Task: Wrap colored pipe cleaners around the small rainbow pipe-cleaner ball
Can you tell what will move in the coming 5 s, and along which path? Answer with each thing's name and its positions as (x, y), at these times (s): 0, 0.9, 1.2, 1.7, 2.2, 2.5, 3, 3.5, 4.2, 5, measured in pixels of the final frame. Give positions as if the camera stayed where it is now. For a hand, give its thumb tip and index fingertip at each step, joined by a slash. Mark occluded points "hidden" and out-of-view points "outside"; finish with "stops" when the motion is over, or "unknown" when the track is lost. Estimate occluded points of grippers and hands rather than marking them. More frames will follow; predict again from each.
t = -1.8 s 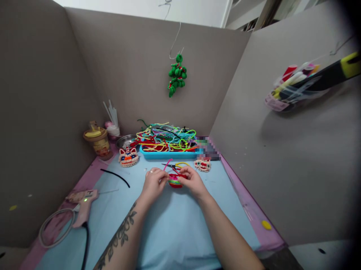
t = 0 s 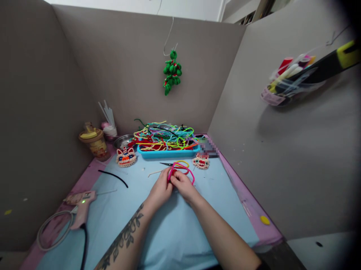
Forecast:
rainbow pipe-cleaner ball with pink tail: (173, 178) (171, 182) (171, 181) (171, 181) (177, 185) (172, 177) (172, 176) (172, 180) stops
left hand: (170, 182)/(174, 168) (182, 198)/(177, 168) (178, 188)/(176, 170) (179, 189)/(177, 172) (173, 181)/(173, 182) (170, 176)/(170, 176) (169, 177)/(171, 176) (170, 178)/(174, 180) (169, 178)/(173, 175) (167, 178)/(169, 177)
right hand: (169, 177)/(173, 181) (176, 173)/(172, 173) (174, 173)/(175, 178) (174, 174)/(178, 180) (176, 174)/(178, 178) (174, 175)/(173, 175) (173, 177)/(171, 179) (173, 177)/(174, 180) (175, 171)/(175, 177) (177, 170)/(176, 176)

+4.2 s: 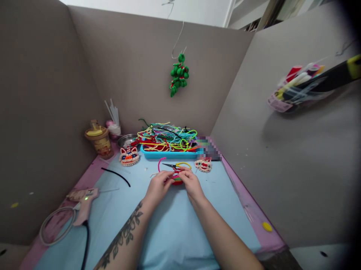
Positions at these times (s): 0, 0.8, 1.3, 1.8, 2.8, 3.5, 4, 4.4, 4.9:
rainbow pipe-cleaner ball with pink tail: (177, 179) (177, 180) (178, 182) (174, 170) (168, 169) (169, 168) (163, 168) (159, 164) (164, 165)
left hand: (172, 179)/(176, 175) (170, 178)/(172, 178) (172, 179)/(173, 174) (172, 175)/(171, 178) (175, 176)/(175, 173) (173, 173)/(172, 170) (166, 170)/(165, 168) (160, 166)/(159, 164) (165, 168)/(164, 166)
right hand: (178, 172)/(178, 178) (180, 171)/(179, 177) (180, 173)/(180, 175) (186, 169)/(187, 165) (178, 175)/(176, 177) (179, 175)/(176, 176) (175, 177)/(176, 173) (170, 186)/(174, 187) (182, 173)/(182, 174)

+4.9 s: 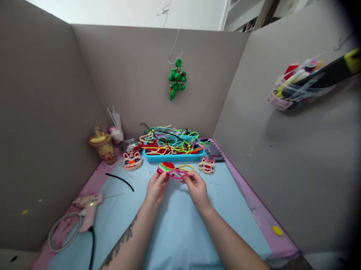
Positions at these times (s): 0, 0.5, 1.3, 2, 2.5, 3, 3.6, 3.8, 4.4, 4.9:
rainbow pipe-cleaner ball with pink tail: (166, 169) (172, 171) (170, 171) (171, 172) (170, 173) (172, 174) (180, 182) (174, 175) (173, 173) (171, 174)
left hand: (167, 172)/(167, 169) (174, 176)/(174, 173) (175, 177)/(174, 176) (175, 176)/(172, 174) (173, 176)/(170, 175) (175, 177)/(172, 177) (184, 186)/(181, 185) (176, 177)/(174, 177) (173, 175)/(172, 176) (175, 176)/(176, 179)
right hand: (184, 176)/(184, 177) (181, 176)/(180, 178) (182, 178)/(180, 179) (178, 177)/(177, 180) (181, 177)/(181, 178) (177, 179)/(177, 177) (184, 175)/(182, 174) (182, 177)/(181, 176) (180, 178)/(178, 181) (178, 178)/(176, 178)

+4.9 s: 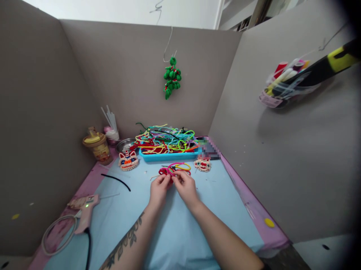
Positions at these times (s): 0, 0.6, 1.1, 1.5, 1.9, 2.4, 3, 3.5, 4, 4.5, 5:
rainbow pipe-cleaner ball with pink tail: (167, 173) (169, 173) (168, 171) (167, 171) (168, 171) (170, 171) (170, 172) (172, 184) stops
left hand: (171, 175)/(172, 178) (173, 176)/(175, 176) (172, 176)/(174, 178) (172, 176)/(174, 177) (172, 176)/(173, 176) (169, 175)/(170, 174) (168, 175)/(164, 173) (171, 176)/(166, 174) (175, 179)/(169, 176) (177, 185)/(172, 175) (174, 182)/(170, 175)
right hand: (175, 177)/(172, 176) (174, 175)/(172, 175) (173, 175)/(173, 176) (174, 175)/(174, 176) (174, 176)/(172, 177) (172, 177)/(170, 177) (172, 178)/(169, 179) (174, 181)/(171, 178) (175, 183)/(176, 184) (175, 182)/(176, 185) (177, 179)/(176, 181)

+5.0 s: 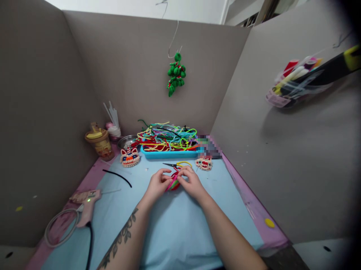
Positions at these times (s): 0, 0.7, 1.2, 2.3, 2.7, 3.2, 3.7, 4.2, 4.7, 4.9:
rainbow pipe-cleaner ball with pink tail: (174, 182) (175, 185) (175, 185) (178, 185) (179, 185) (180, 189) (180, 189) (180, 184) (176, 187) (177, 185)
left hand: (175, 180)/(171, 173) (178, 181)/(172, 173) (178, 182)/(171, 175) (178, 181)/(166, 174) (177, 181)/(167, 173) (180, 186)/(169, 175) (180, 185)/(174, 173) (176, 181)/(179, 184) stops
right hand: (178, 177)/(177, 178) (178, 180)/(177, 183) (177, 180)/(176, 183) (179, 176)/(176, 177) (182, 174)/(180, 169) (179, 183)/(184, 177) (178, 184)/(182, 177) (181, 179)/(187, 174) (177, 183)/(180, 177) (179, 180)/(185, 174)

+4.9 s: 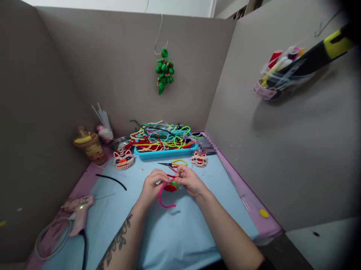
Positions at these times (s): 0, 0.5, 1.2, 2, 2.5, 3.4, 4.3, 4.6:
rainbow pipe-cleaner ball with pink tail: (171, 184) (172, 186) (171, 185) (170, 188) (170, 184) (162, 172) (161, 168) (163, 169)
left hand: (171, 182)/(171, 184) (167, 181)/(167, 172) (166, 179)/(165, 171) (166, 181)/(163, 172) (164, 178)/(160, 172) (163, 172)/(163, 171) (163, 172)/(157, 165) (164, 172)/(159, 165)
right hand: (173, 180)/(179, 173) (170, 184)/(175, 179) (171, 185)/(171, 179) (175, 185)/(173, 173) (173, 182)/(173, 172) (178, 168)/(179, 162) (170, 178)/(168, 180) (171, 177)/(172, 180)

